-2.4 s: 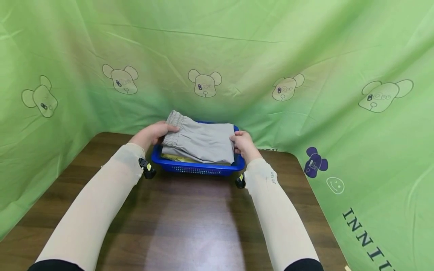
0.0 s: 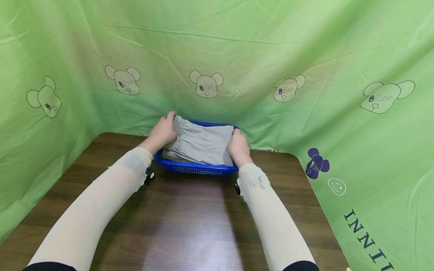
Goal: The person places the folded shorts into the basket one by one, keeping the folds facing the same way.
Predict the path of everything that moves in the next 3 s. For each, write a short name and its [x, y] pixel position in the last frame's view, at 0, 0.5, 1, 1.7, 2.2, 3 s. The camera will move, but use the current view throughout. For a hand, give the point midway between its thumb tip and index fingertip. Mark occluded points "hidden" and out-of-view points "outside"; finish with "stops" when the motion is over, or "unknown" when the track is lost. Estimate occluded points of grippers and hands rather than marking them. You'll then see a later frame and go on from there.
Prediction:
left hand: [179, 121] [177, 125] [179, 128] [180, 130] [181, 130] [177, 131]
right hand: [237, 136] [235, 136] [231, 138] [229, 141] [226, 142] [225, 145]

